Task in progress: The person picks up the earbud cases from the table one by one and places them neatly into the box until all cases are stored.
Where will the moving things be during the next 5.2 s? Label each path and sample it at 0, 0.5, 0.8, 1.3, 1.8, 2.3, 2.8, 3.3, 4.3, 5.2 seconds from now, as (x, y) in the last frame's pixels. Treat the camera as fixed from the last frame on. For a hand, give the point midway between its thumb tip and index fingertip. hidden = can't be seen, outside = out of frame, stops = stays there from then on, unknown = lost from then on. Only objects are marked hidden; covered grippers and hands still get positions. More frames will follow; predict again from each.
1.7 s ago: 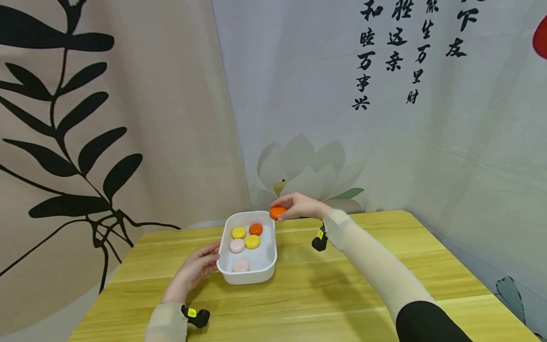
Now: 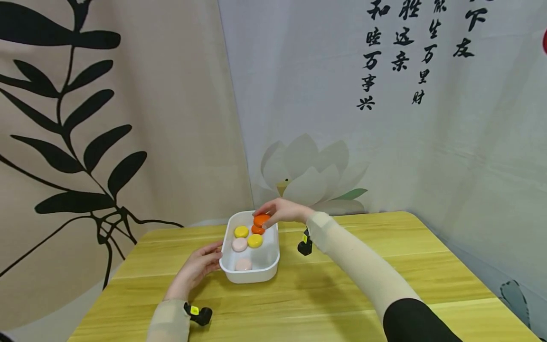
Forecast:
orange earbud case: (262, 219) (255, 223) (252, 227) (250, 232) (250, 236) (251, 238) (253, 240) (254, 243) (256, 244) (256, 246)
right hand: (253, 222) (247, 226) (244, 228) (241, 234) (242, 238) (243, 239) (246, 241) (246, 244) (248, 247) (250, 249)

